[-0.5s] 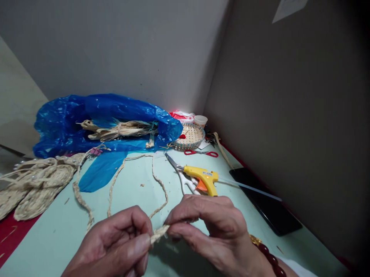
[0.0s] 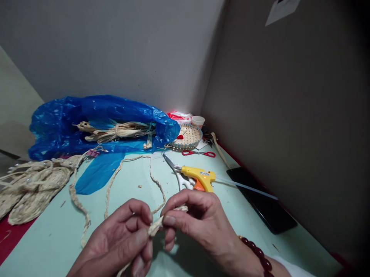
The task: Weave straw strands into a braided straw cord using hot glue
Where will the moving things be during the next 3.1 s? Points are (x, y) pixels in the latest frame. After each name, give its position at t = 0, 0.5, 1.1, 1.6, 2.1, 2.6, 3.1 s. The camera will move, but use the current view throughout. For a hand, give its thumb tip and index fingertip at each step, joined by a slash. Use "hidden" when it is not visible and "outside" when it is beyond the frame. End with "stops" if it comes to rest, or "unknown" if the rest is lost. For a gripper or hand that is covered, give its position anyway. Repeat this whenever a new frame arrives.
braided straw cord with coiled end: (162, 222) (162, 213) (175, 196) (183, 203) (176, 238) (180, 214) (193, 197)
right hand: (160, 220)/(162, 219) (164, 202)/(164, 210) (180, 206)/(163, 214) (160, 241)/(150, 233) (173, 227)/(164, 189) (183, 207)/(190, 197) (202, 182)/(211, 180)

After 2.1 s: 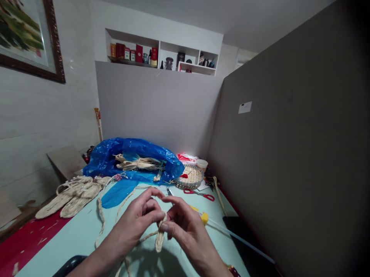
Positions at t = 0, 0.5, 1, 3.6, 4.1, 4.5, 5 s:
braided straw cord with coiled end: (160, 233) (166, 222) (176, 212) (178, 228) (177, 220) (167, 208) (148, 208)
left hand: (166, 209)/(166, 204) (162, 227)/(163, 218) (150, 220)/(151, 219) unknown
right hand: (159, 223)/(160, 203) (167, 214)/(175, 214) (181, 202)/(189, 205) (174, 210)/(171, 213) (175, 215)/(167, 209) (168, 219)/(165, 220) (151, 265)/(145, 256)

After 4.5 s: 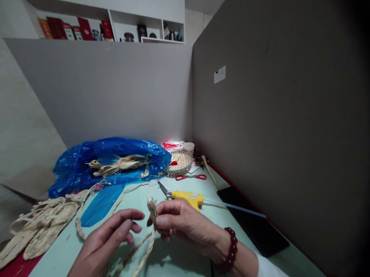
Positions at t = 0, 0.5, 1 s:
braided straw cord with coiled end: (153, 211) (127, 221) (113, 216)
left hand: (135, 216)/(140, 214) (133, 223)/(135, 223) (124, 222)/(125, 219)
right hand: (154, 226)/(154, 224) outside outside

